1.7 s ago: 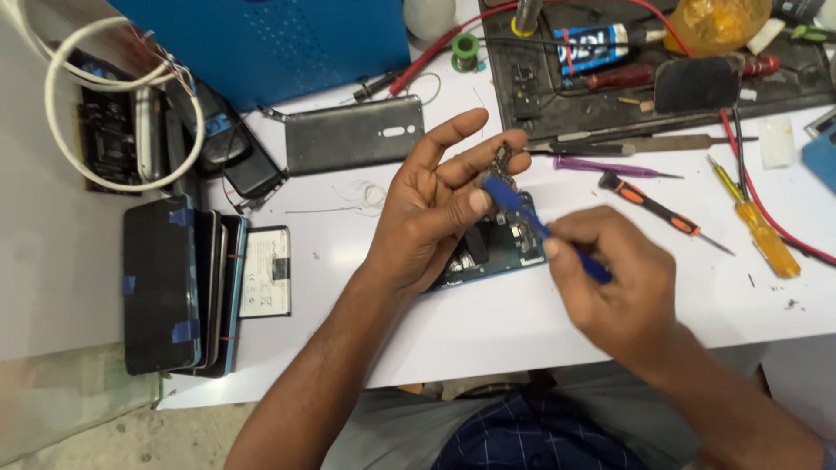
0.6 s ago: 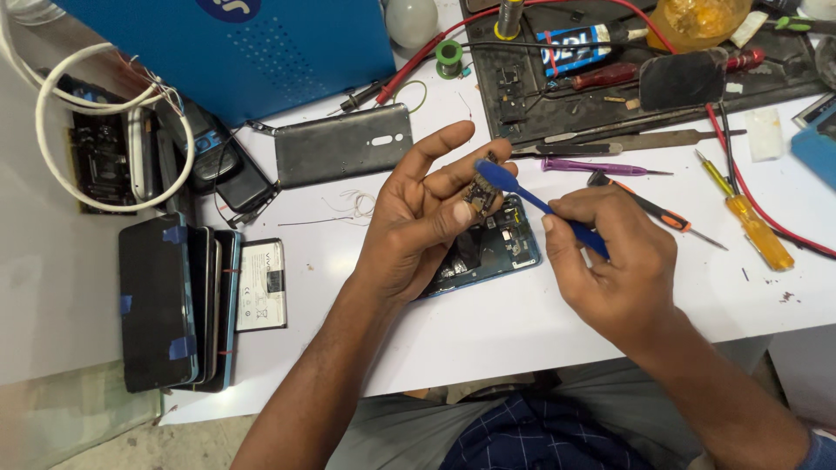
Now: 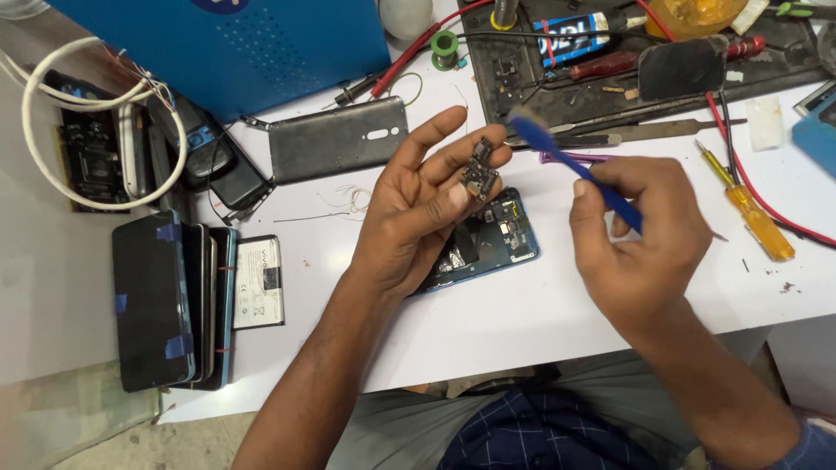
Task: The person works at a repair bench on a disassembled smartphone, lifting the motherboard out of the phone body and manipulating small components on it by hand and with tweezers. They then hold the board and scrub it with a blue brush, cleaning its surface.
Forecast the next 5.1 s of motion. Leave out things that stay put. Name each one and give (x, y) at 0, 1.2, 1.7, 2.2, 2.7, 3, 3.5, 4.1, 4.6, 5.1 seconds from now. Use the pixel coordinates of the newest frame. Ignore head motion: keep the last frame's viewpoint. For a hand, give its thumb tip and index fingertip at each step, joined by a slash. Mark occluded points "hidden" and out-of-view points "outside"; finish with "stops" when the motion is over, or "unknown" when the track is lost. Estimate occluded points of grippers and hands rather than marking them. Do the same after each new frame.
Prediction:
blue toothbrush: (583, 172) (590, 170) (580, 158) (531, 206) (528, 218) (542, 222) (553, 207) (539, 205) (531, 205) (604, 162)
small phone circuit board: (478, 172) (515, 209) (500, 191) (485, 182) (486, 188) (484, 183) (484, 177) (488, 186) (485, 184) (469, 163)
left hand: (464, 190)/(460, 113) (485, 197)/(513, 182) (478, 194)/(509, 151) (483, 195)/(506, 151) (483, 197)/(504, 152) (472, 195)/(501, 153) (475, 196)/(498, 142) (481, 203)/(506, 151) (473, 197)/(502, 150) (430, 158)/(493, 145)
right hand: (578, 189)/(594, 177) (539, 206)/(538, 194) (563, 188)/(570, 165) (539, 226)/(549, 224) (538, 234)/(546, 231) (552, 230)/(562, 230) (554, 221)/(563, 218) (544, 221)/(552, 221) (537, 220)/(546, 221) (603, 189)/(621, 175)

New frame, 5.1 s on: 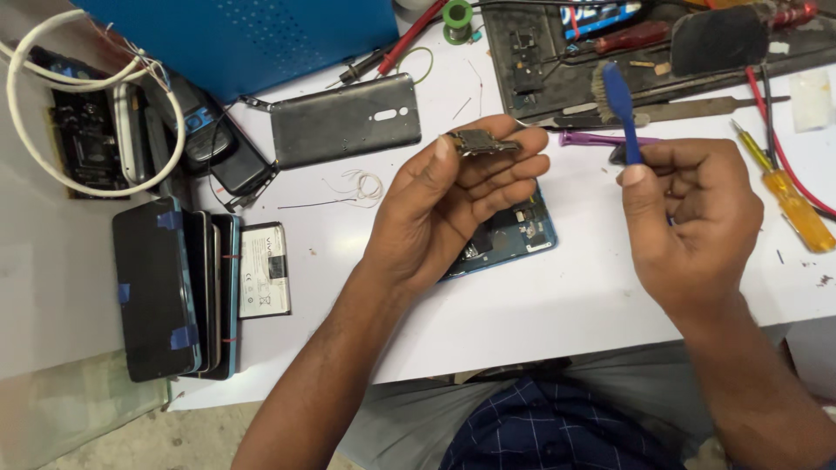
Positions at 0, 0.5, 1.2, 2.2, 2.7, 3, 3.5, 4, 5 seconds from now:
blue toothbrush: (631, 141) (651, 165) (576, 267) (607, 264) (605, 267) (590, 284) (603, 263) (600, 249) (665, 228)
small phone circuit board: (483, 144) (490, 149) (504, 155) (498, 165) (495, 162) (506, 163) (497, 168) (511, 174) (517, 177)
left hand: (441, 138)/(509, 123) (459, 153)/(512, 126) (479, 173)/(520, 126) (482, 177)/(521, 137) (479, 174)/(517, 130) (483, 181)/(522, 129) (482, 183)/(515, 132) (494, 192)/(527, 137) (519, 213)/(511, 123)
right hand: (628, 171)/(650, 156) (665, 174)/(658, 135) (567, 264)/(582, 230) (592, 250)/(601, 230) (595, 249)/(604, 227) (579, 268)/(586, 247) (584, 256)/(592, 228) (584, 241)/(588, 214) (647, 218)/(634, 214)

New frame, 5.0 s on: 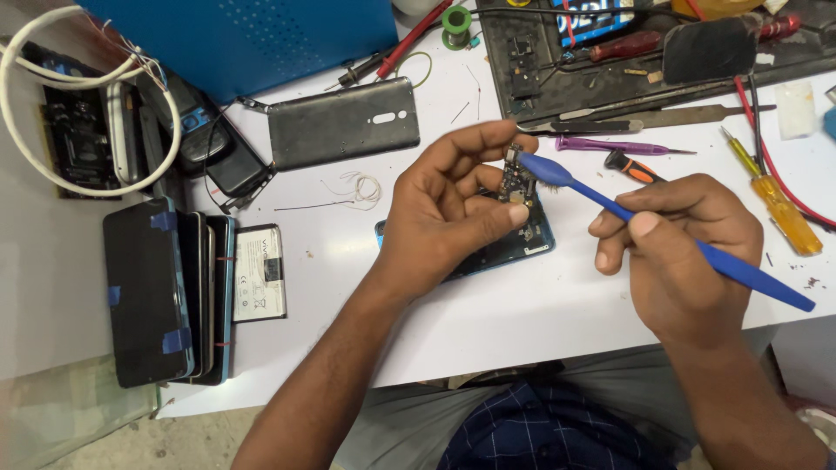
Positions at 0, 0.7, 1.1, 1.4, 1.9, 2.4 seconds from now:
blue toothbrush: (661, 231) (636, 241) (615, 262) (621, 256) (615, 279) (615, 285)
small phone circuit board: (516, 180) (510, 188) (508, 190) (516, 198) (511, 188) (510, 180)
left hand: (518, 216)/(510, 126) (489, 207)/(514, 137) (485, 193)/(513, 135) (490, 199)/(521, 141) (486, 195)/(514, 134) (484, 199)/(514, 137)
right hand: (644, 222)/(630, 217) (622, 232)/(622, 223) (590, 257)/(603, 239) (599, 244)/(607, 225) (581, 267)/(586, 239) (581, 261)/(591, 240)

